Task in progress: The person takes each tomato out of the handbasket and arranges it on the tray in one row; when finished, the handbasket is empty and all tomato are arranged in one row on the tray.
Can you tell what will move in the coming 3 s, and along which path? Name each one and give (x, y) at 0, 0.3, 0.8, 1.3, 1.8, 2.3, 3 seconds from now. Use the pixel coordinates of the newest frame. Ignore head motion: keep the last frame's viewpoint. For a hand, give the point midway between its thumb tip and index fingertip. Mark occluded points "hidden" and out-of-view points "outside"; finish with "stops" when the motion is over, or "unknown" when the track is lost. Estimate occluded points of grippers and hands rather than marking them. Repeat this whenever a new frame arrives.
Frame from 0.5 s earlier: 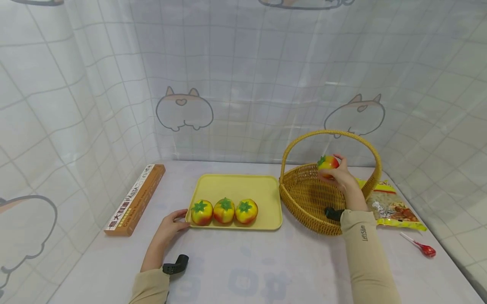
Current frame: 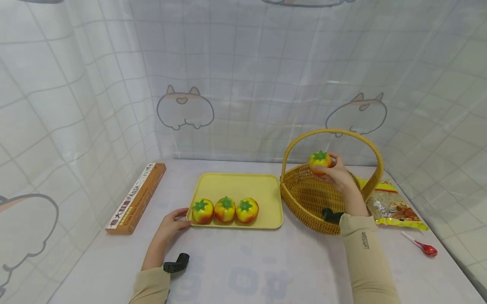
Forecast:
yellow-red tomato: (320, 163) (316, 164) (300, 171) (279, 186) (271, 200) (270, 209) (269, 213)
right hand: (317, 159) (313, 161) (297, 171) (275, 186) (266, 199) (262, 208) (260, 212)

